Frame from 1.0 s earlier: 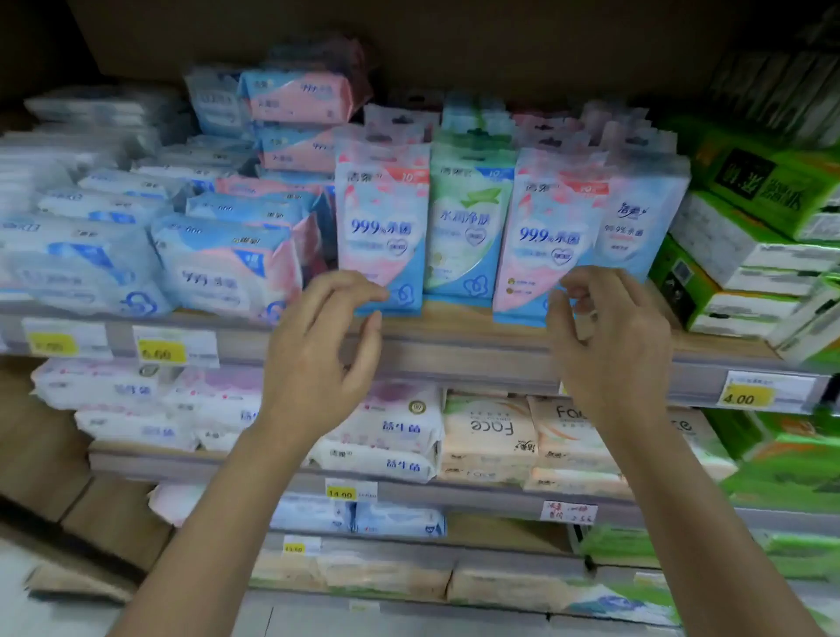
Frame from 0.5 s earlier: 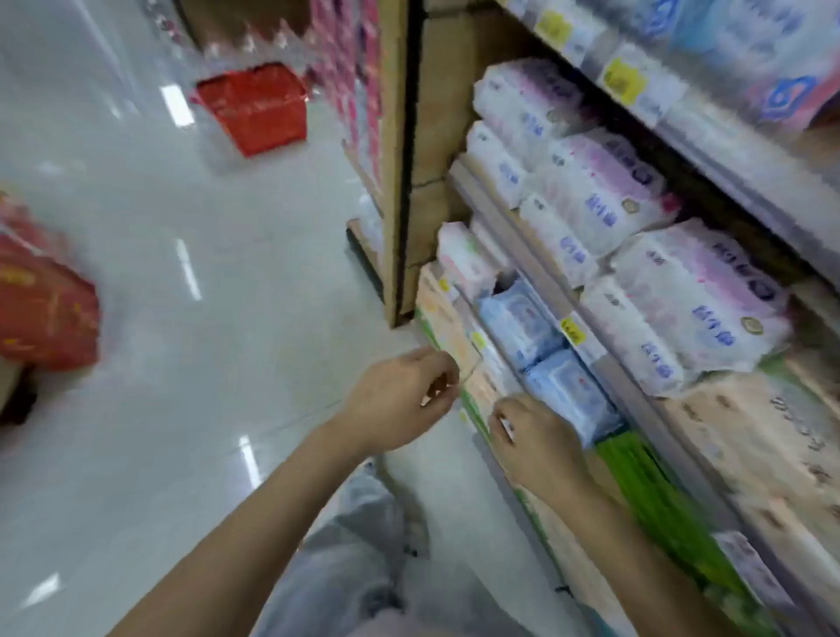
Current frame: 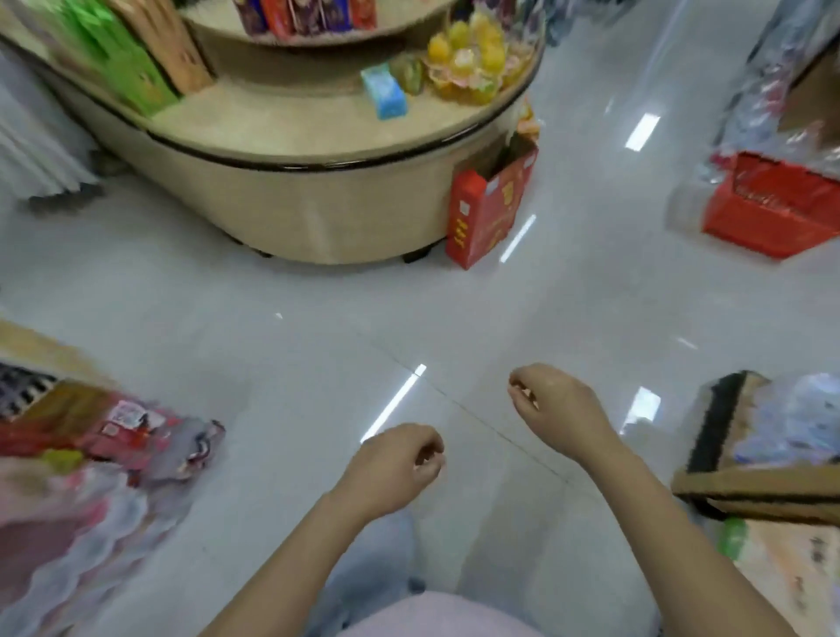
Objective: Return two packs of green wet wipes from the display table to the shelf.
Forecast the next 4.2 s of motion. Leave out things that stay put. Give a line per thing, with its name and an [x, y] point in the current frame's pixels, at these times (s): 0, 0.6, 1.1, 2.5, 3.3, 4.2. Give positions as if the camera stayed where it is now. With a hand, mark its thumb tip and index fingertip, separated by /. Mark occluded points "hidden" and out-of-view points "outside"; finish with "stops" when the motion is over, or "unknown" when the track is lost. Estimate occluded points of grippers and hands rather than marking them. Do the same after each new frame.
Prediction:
green and blue wet wipes pack: [385, 91] [385, 91] [385, 91] [362, 106] [353, 88] [536, 243]
green and blue wet wipes pack: hidden hidden hidden [377, 94] [400, 93] [455, 307]
left hand: [441, 453]/[442, 453] [359, 151]/[365, 152] [361, 149]/[364, 154] [358, 111]/[358, 117] [349, 93]/[347, 93] [526, 233]/[532, 236]
right hand: [515, 385]/[513, 384] [465, 270]/[463, 278] [404, 79]/[403, 86] [368, 85]/[375, 99] [402, 93]/[409, 101] [441, 297]/[448, 315]

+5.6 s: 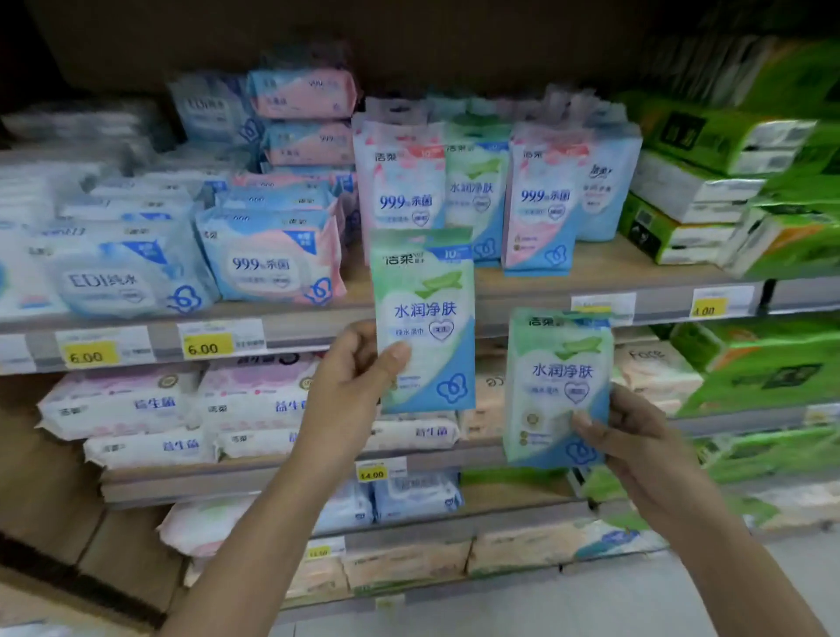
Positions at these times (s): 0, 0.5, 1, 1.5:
green and blue wet wipes pack: [424, 322] [483, 196] [453, 193] hidden
green and blue wet wipes pack: [558, 389] [549, 201] [498, 224] [483, 216]
left hand: [400, 347]/[400, 331] [476, 220]/[462, 201] [489, 218]/[466, 187] [454, 241]/[448, 198]
right hand: [585, 436]/[560, 392] [562, 228]/[550, 210] [506, 243]/[515, 221] [485, 239]/[518, 208]

